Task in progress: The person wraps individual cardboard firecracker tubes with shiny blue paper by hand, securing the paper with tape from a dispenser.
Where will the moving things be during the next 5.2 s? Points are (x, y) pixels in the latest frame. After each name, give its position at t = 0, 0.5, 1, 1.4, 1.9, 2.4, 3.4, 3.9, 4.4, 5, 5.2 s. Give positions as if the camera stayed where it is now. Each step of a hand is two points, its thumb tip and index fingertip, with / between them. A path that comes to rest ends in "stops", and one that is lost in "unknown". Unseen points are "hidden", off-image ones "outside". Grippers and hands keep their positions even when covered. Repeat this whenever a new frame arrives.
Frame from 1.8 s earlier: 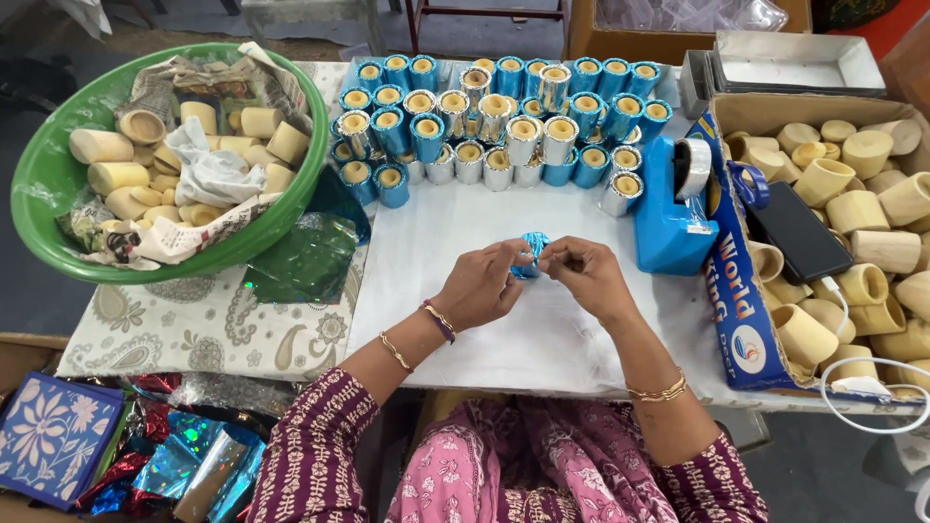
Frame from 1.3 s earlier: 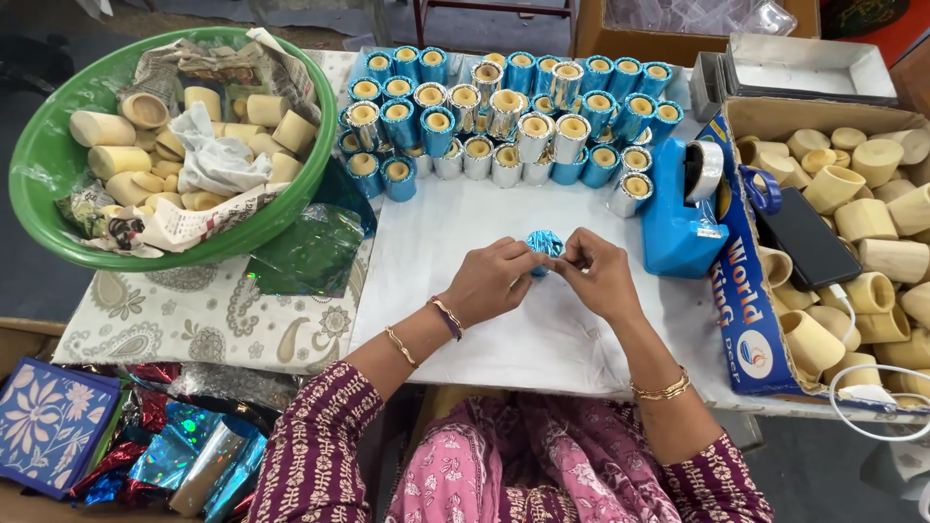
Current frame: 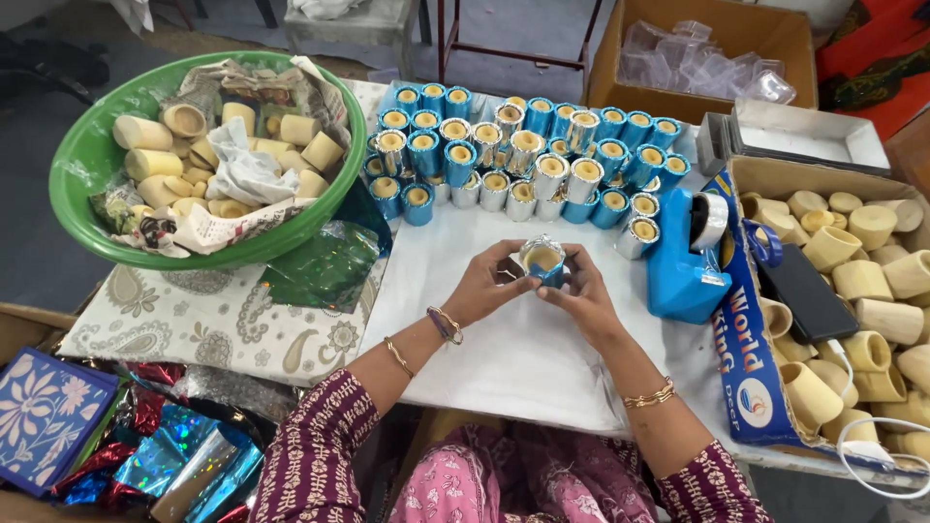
tube wrapped in shiny blue paper: (542, 261) (542, 266) (537, 275) (525, 285) (520, 281) (526, 279) (524, 281) (522, 277) stops
left hand: (537, 286)/(533, 246) (526, 275)/(525, 247) (528, 273)/(538, 265) (522, 274)/(521, 263) (518, 267)/(518, 256) (515, 274)/(515, 263) (522, 269)/(516, 261) (461, 185)/(457, 161) (260, 134)/(260, 116) (264, 139)/(262, 129) (266, 130)/(260, 124)
right hand: (540, 290)/(553, 251) (542, 288)/(559, 261) (546, 276)/(546, 266) (541, 276)/(536, 270) (535, 279)/(544, 274) (547, 284)/(540, 274) (542, 288)/(529, 272) (535, 291)/(530, 277) stops

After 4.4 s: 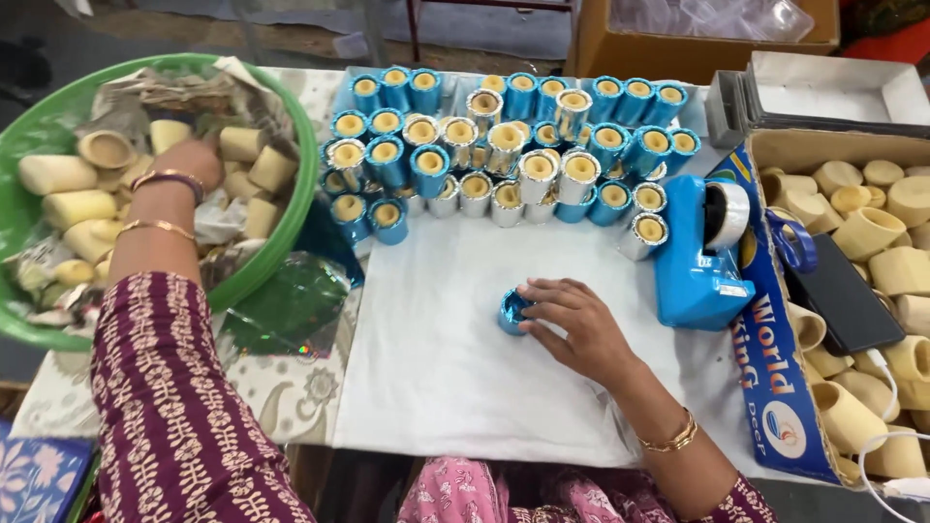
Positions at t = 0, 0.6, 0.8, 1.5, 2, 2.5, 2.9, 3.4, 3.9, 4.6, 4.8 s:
tube wrapped in shiny blue paper: (514, 311) (511, 307) (511, 309) (522, 339) (525, 335) (530, 332) (521, 328) (531, 302) (481, 237) (437, 227) (438, 221)
small round cardboard plug: hidden hidden hidden (524, 321) (528, 316) (531, 316) (524, 320) (535, 295) (485, 228) (433, 220) (434, 216)
left hand: (211, 153)/(209, 131) (218, 156)/(215, 143) (217, 149)/(210, 141) (522, 339)/(515, 323) (528, 334)/(533, 311) (525, 344)/(536, 317) (513, 336)/(520, 286) (488, 277)/(480, 227) (426, 248)/(437, 224) (394, 244)/(405, 222) (402, 245)/(411, 222)
right hand: (526, 325)/(525, 314) (520, 329)/(524, 318) (520, 329)/(524, 320) (529, 339)/(538, 323) (528, 336)/(560, 301) (531, 335)/(564, 295) (526, 353)/(542, 281) (523, 335)/(533, 289) (476, 266)/(480, 226) (439, 246)/(443, 210) (441, 244)/(451, 212)

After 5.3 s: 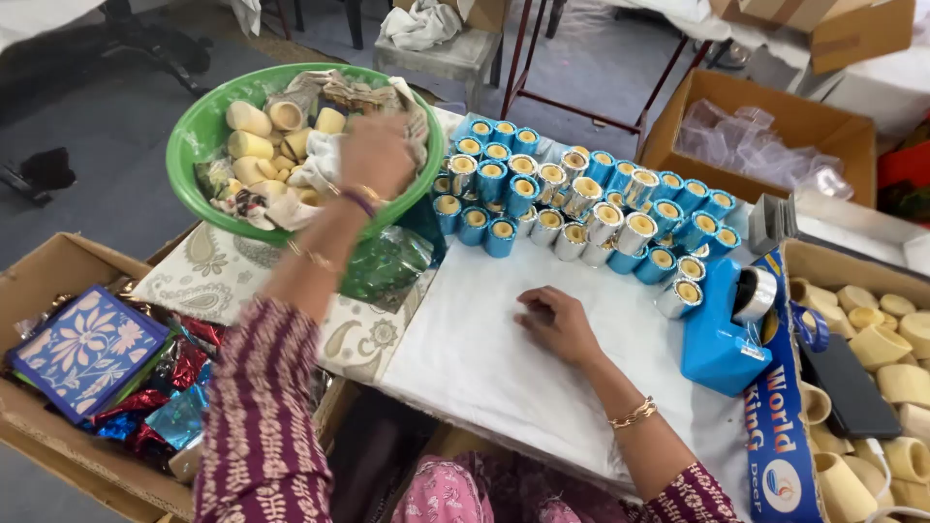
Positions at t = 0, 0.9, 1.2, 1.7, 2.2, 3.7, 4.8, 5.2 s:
white wiping cloth: (323, 160) (379, 108) (399, 90) (570, 297) (592, 278) (614, 285) (596, 317) (395, 169)
bare cardboard tube: hidden hidden (393, 69) hidden hidden (648, 274) (615, 313) (594, 312)
left hand: (401, 149)/(403, 134) (371, 138)/(347, 124) (401, 92)/(380, 70) (574, 265)/(563, 260) (582, 267)/(598, 269) (613, 286)/(607, 277) (608, 275)/(595, 308) (404, 157)/(381, 140)
right hand: (517, 318)/(521, 303) (524, 334)/(519, 311) (522, 320)/(517, 301) (585, 277)/(566, 265) (595, 282)/(588, 274) (643, 277)/(667, 269) (613, 307)/(616, 297) (594, 299)/(599, 293)

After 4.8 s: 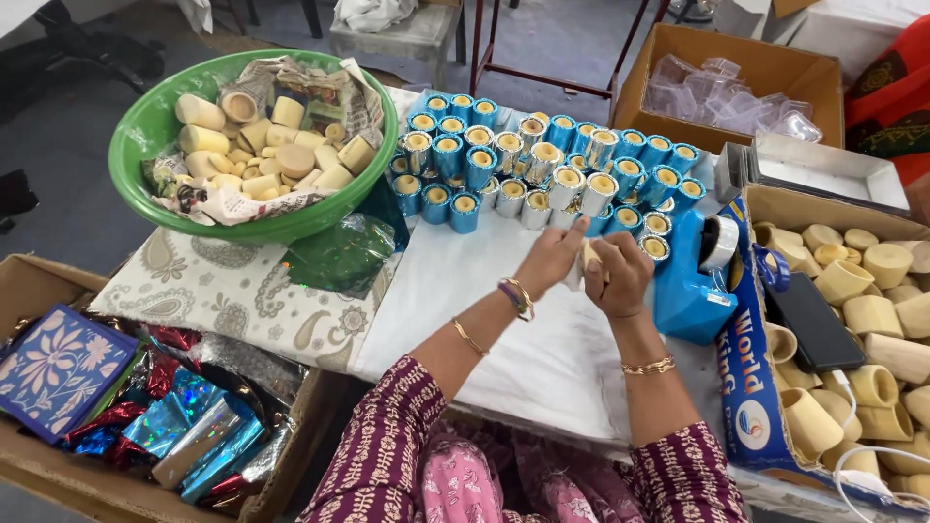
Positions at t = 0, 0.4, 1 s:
white wiping cloth: (575, 264) (354, 129) (308, 167)
bare cardboard tube: (591, 256) (570, 256) (573, 260)
shiny green and silver foil sheet: (341, 253) (341, 253) (404, 254)
left hand: (585, 221)/(576, 257) (360, 113)/(334, 98) (410, 224)/(407, 222)
right hand: (588, 250)/(593, 240) (569, 244)/(575, 238) (562, 250)/(570, 242)

